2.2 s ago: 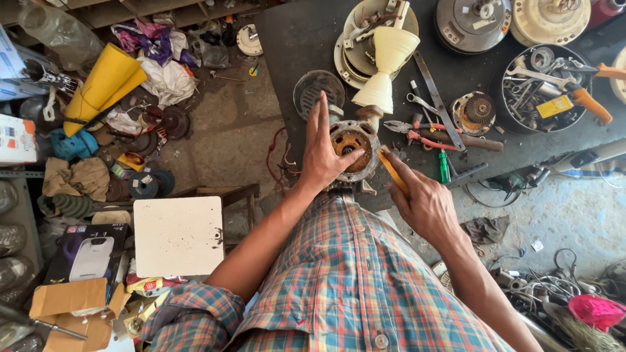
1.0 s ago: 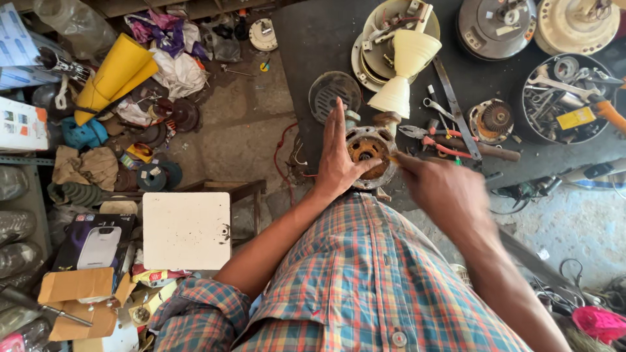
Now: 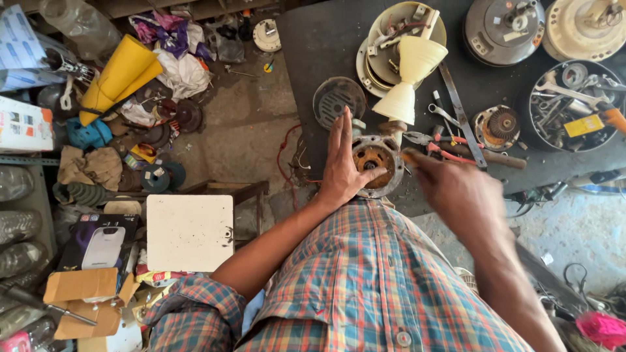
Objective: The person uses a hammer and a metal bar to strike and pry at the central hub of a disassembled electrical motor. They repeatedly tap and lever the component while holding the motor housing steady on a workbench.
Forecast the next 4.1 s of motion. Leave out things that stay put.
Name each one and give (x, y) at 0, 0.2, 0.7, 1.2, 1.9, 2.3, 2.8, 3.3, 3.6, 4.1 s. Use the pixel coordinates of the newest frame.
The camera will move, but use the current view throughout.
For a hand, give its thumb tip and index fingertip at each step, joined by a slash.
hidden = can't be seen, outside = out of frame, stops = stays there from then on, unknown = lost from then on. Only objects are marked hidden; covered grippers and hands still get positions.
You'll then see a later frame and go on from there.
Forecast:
hacksaw blade with orange handle: (408, 157) (414, 149) (425, 153) (423, 156) (394, 139) stops
hammer with wooden handle: (486, 155) (486, 155) (486, 155) (486, 155) (487, 158) (492, 156) (521, 147) (561, 123) (535, 92) (418, 154)
motor housing with rusty hub: (373, 165) (372, 166) (369, 164) (367, 163) (363, 166) (379, 174) (386, 173) (382, 177) (362, 177) (352, 170)
left hand: (384, 169)/(343, 109) (383, 170)/(342, 109) (381, 169)/(342, 108) (379, 169)/(339, 105) (373, 165)/(327, 126) (388, 167)/(342, 135) (395, 165)/(352, 135) (387, 172)/(344, 140) (367, 169)/(317, 149) (357, 163)/(306, 150)
right hand: (417, 171)/(412, 155) (421, 162)/(415, 142) (438, 172)/(443, 146) (439, 125)/(446, 102) (525, 152)/(524, 144) (493, 167)/(495, 145) (516, 151)/(507, 134) (568, 136)/(560, 110) (541, 136)/(551, 100) (421, 163)/(422, 147)

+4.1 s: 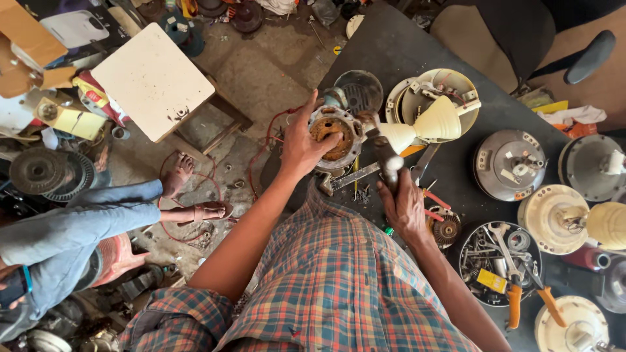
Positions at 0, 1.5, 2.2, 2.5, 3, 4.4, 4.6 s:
hammer with wooden handle: (387, 164) (381, 148) (397, 156) (393, 159) (397, 157) (389, 154) (384, 153)
right hand: (381, 182)/(393, 172) (379, 169)/(390, 158) (384, 168)/(394, 149) (381, 172)/(391, 156) (382, 171)/(390, 156) (384, 180)/(392, 156) (380, 181)/(393, 159)

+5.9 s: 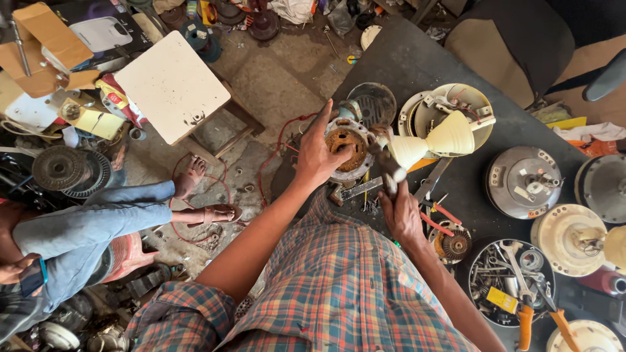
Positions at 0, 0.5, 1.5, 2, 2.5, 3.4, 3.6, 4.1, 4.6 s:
hammer with wooden handle: (389, 168) (395, 167) (413, 166) (407, 164) (405, 159) (400, 161) (411, 164) (397, 156) (394, 153)
right hand: (384, 191)/(392, 181) (387, 187)/(399, 174) (393, 178)/(401, 163) (393, 178)/(406, 164) (395, 177)/(408, 162) (390, 179)/(397, 166) (395, 177)/(403, 160) (393, 178)/(399, 161) (391, 175)/(399, 162)

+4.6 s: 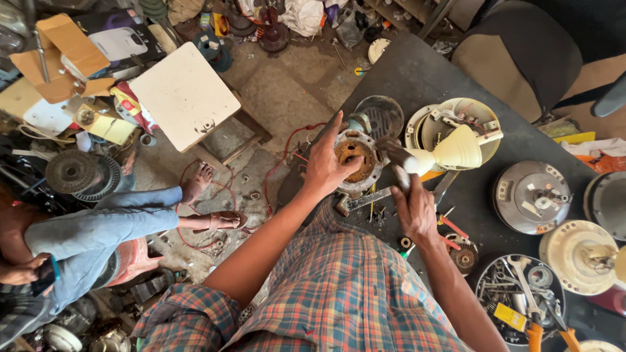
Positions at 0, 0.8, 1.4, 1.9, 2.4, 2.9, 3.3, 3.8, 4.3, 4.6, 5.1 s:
hammer with wooden handle: (400, 163) (407, 168) (418, 184) (412, 181) (404, 179) (396, 178) (411, 194) (417, 194) (414, 191) (409, 198) (412, 199)
right hand: (397, 185)/(405, 173) (402, 193)/(411, 173) (402, 193)/(409, 173) (398, 195)/(406, 181) (394, 196)/(399, 178) (392, 204)/(403, 185) (393, 200)/(399, 188) (398, 202)/(406, 185) (396, 202)/(403, 185) stops

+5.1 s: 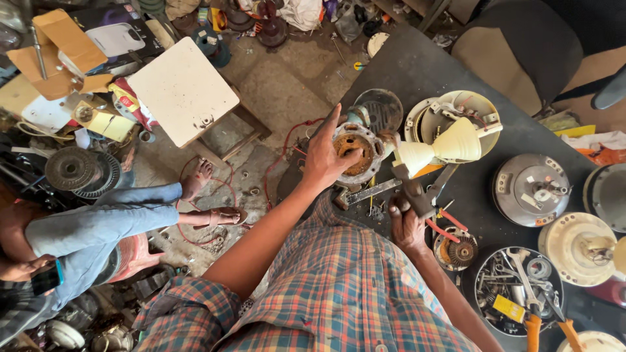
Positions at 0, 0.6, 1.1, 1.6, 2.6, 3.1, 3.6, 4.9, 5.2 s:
hammer with wooden handle: (414, 196) (403, 183) (414, 187) (414, 174) (400, 239) (404, 256) (380, 250) stops
long flat metal bar: (441, 181) (441, 181) (441, 181) (441, 181) (441, 181) (441, 181) (463, 229) (467, 109) (469, 105)
motor housing with rusty hub: (354, 154) (354, 153) (354, 154) (352, 160) (366, 177) (362, 187) (361, 189) (348, 200) (349, 202)
left hand: (359, 153)/(335, 102) (359, 152)/(335, 102) (359, 153)/(335, 103) (372, 160)/(340, 97) (377, 155)/(374, 109) (385, 174)/(391, 123) (384, 150)/(400, 131) (385, 155)/(392, 149) (382, 153)/(387, 146)
right hand: (395, 201)/(400, 183) (393, 195)/(402, 180) (395, 195)/(402, 181) (402, 195)/(407, 193) (399, 256)/(409, 247) (394, 262)/(402, 256) (418, 243)/(435, 243) (418, 160)/(402, 158) (428, 140)/(404, 171)

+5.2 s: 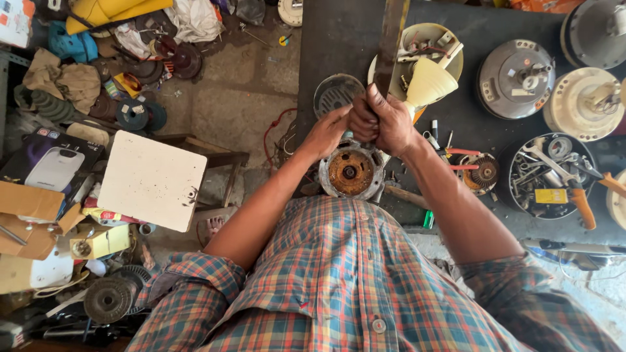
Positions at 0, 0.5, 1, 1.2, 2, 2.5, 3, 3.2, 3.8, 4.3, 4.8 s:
long flat metal bar: (389, 44) (386, 53) (433, 53) (435, 50) (507, 195) (486, 248) (486, 231) (481, 220) (492, 227) (487, 232) (483, 231)
left hand: (349, 113)/(350, 104) (354, 113)/(365, 104) (355, 114)/(364, 103) (353, 113)/(363, 103) (350, 110)/(352, 104) (353, 109)/(350, 118) (354, 114)/(359, 109) stops
right hand: (378, 83)/(377, 120) (374, 107)/(374, 136) (399, 102)/(388, 133) (394, 107)/(384, 140) (401, 161)/(405, 151) (398, 169)/(407, 157) (399, 169)/(406, 158) (395, 168)/(402, 157) (394, 166)/(399, 154) (391, 164)/(397, 153) (389, 164)/(396, 154)

